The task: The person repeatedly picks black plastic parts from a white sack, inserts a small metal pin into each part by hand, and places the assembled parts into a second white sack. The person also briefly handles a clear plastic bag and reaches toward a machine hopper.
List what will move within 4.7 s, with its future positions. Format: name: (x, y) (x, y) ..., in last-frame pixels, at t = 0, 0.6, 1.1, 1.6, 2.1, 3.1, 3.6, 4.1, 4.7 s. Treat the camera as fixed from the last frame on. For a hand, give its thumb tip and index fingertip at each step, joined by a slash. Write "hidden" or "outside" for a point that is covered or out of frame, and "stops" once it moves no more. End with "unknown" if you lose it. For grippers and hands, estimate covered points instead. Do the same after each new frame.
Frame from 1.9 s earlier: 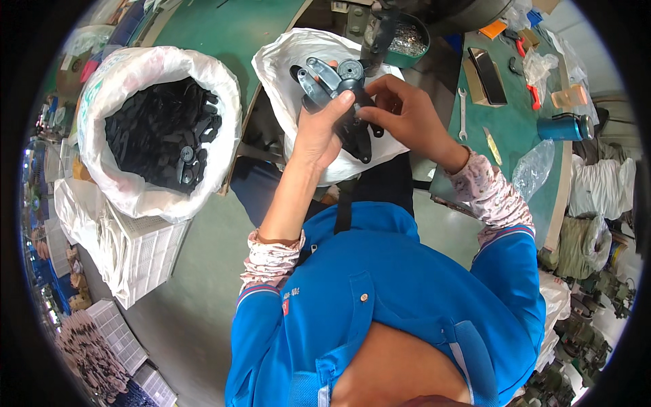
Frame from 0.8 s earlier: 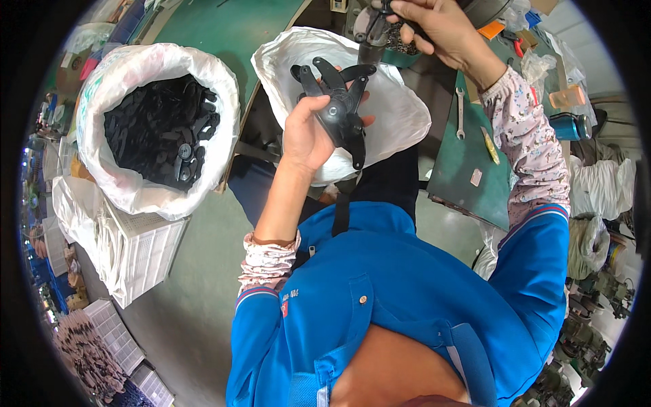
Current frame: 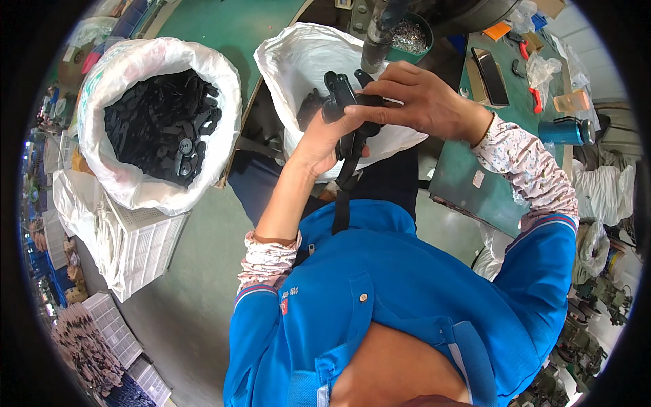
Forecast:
bunch of black plastic parts: (348, 114) (353, 122) (354, 118) (350, 112) (346, 123) (333, 108) (361, 135) (353, 124) (341, 106)
black plastic hinged part: hidden (375, 105) (400, 28) (381, 22) (381, 22) hidden hidden hidden hidden
black plastic hinged part: hidden hidden hidden (366, 104) (419, 54) (384, 29) hidden hidden hidden
black plastic hinged part: hidden hidden hidden hidden hidden (312, 73) (377, 97) (389, 20) (371, 18)
black plastic hinged part: hidden hidden hidden hidden hidden hidden hidden (374, 132) (415, 90)
left hand: (360, 109)/(369, 102) (350, 97)/(366, 97) (360, 106)/(366, 101) (360, 106)/(356, 93) (351, 93)/(354, 101) (340, 90)/(341, 77) (384, 132)/(393, 122) (347, 93)/(355, 90) (362, 113)/(347, 97)
right hand: (389, 114)/(351, 113) (391, 102)/(373, 88) outside (394, 42)/(384, 47) (434, 48)/(422, 35) (361, 131)/(347, 118) (388, 96)/(368, 82) outside (413, 91)/(417, 83)

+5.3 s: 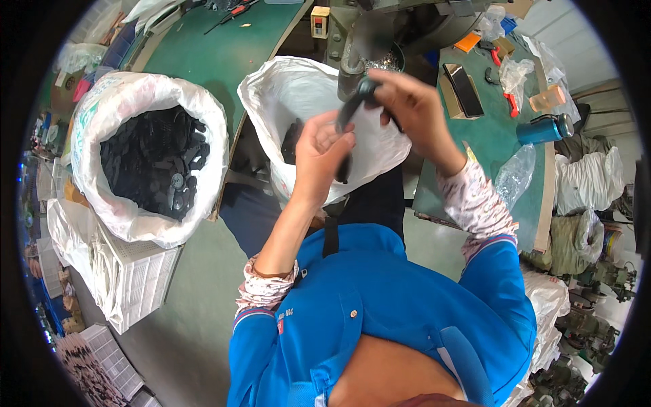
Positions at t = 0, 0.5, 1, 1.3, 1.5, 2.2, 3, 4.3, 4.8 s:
clear plastic bag of metal pins: (516, 175) (516, 175) (516, 175) (516, 175) (516, 175) (505, 173) (481, 185) (445, 195) (446, 195)
black plastic hinged part: (364, 97) (355, 45) (338, 35) (338, 35) hidden hidden hidden hidden hidden
left hand: (349, 136)/(342, 116) (335, 139)/(336, 126) (335, 141)/(336, 129) (339, 150)/(341, 138) (346, 147)/(349, 135) (433, 189)/(438, 169) (447, 165)/(456, 155) (412, 184)/(415, 182) (416, 199)/(419, 185)
right hand: (379, 93)/(369, 73) (367, 39)/(360, 32) (367, 47)/(362, 46) (398, 96)/(411, 68) (487, 154)/(507, 135) (524, 172)/(521, 174) (460, 206)/(461, 205) (473, 215)/(484, 202) (476, 192)/(474, 187)

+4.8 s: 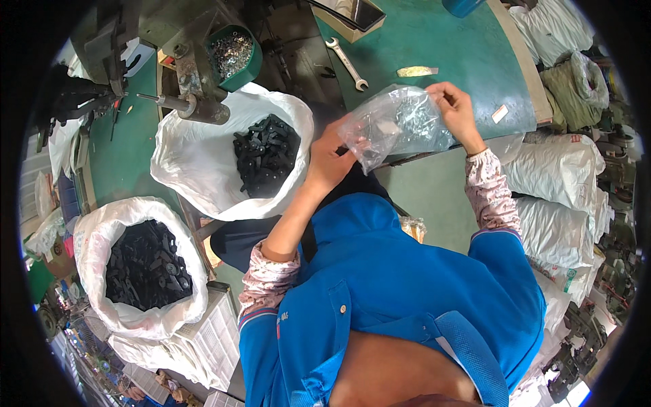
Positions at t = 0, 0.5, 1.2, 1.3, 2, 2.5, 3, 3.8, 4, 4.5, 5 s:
clear plastic bag of metal pins: (397, 124) (396, 124) (451, 42) (447, 43) hidden hidden hidden hidden hidden hidden hidden
left hand: (365, 149)/(360, 132) (359, 131)/(355, 121) (363, 72)/(383, 58) (375, 68)/(392, 48) unknown
right hand: (434, 96)/(428, 92) (432, 152)/(434, 102) (545, 135)/(507, 40) (510, 109)/(443, 35) (563, 14)/outside unknown

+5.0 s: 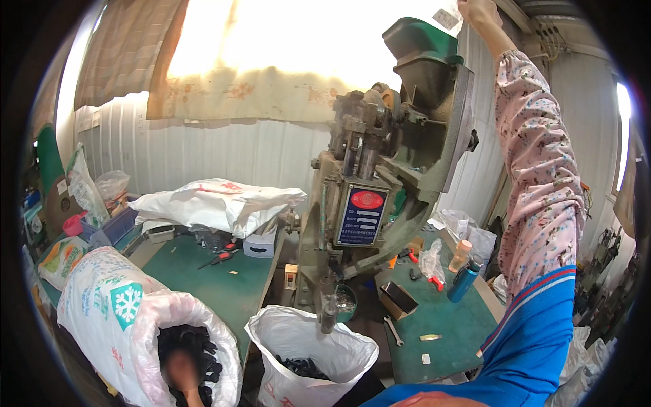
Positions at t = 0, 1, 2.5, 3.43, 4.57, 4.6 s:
clear plastic bag of metal pins: (446, 15) (482, 50) (461, 315) stops
white sack with teal print: (148, 328) (148, 328) (172, 354) stops
left hand: (177, 358)/(178, 354) (175, 358)/(170, 352) (156, 296)/(151, 284) (184, 356)/(166, 326) (182, 352)/(164, 322) (177, 348)/(156, 318)
right hand: outside (522, 48)/(523, 48) (363, 392)/(357, 392) (357, 398)/(348, 397) stops

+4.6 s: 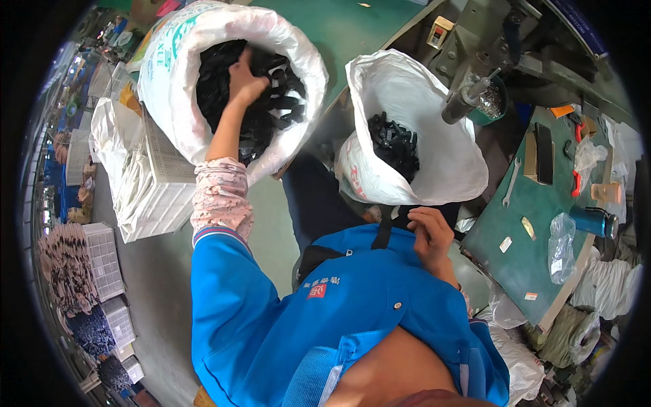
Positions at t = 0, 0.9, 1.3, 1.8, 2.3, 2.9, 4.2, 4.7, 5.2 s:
bunch of black plastic parts: hidden (329, 124) (311, 114) (271, 111) (279, 113) (272, 113) (318, 103) (385, 157) (423, 185)
black plastic hinged part: hidden hidden hidden hidden hidden hidden (373, 104) (478, 110) (505, 39)
left hand: (263, 79)/(246, 49) (323, 131)/(332, 91) (304, 112)/(319, 87) (254, 106)/(260, 99) (266, 106)/(264, 98) (266, 109)/(260, 98) (332, 112)/(327, 72) (382, 181)/(415, 124) (407, 209)/(460, 167)
right hand: (420, 221)/(412, 215) (381, 101)/(378, 90) (315, 78)/(326, 85) (280, 91)/(284, 95) (286, 113)/(287, 100) (438, 111)/(415, 58) (385, 107)/(383, 86) (482, 103)/(452, 93) (465, 140)/(448, 131)

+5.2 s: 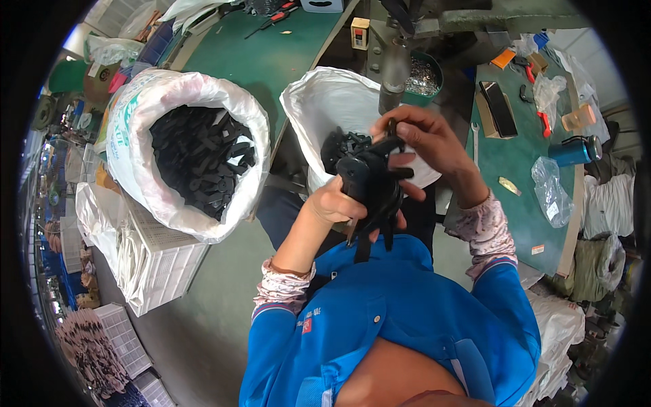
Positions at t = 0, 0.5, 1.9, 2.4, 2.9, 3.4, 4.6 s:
bunch of black plastic parts: (370, 185) (351, 150) (359, 132) (351, 144) (345, 137) (349, 138) (358, 137)
black plastic hinged part: (389, 140) (403, 60) hidden hidden hidden hidden hidden
black plastic hinged part: hidden hidden hidden (402, 137) (408, 63) (399, 72) hidden
left hand: (360, 214)/(404, 155) (362, 158)/(354, 111) (370, 148)/(350, 110) (361, 149)/(365, 113) (356, 138)/(349, 108) (363, 141)/(354, 113) (382, 150)/(352, 109)
right hand: (398, 128)/(381, 125) (417, 53)/(411, 52) (394, 128)/(391, 122) (406, 141)/(392, 120) (425, 58)/(415, 45) (392, 136)/(395, 102) (417, 121)/(403, 106)

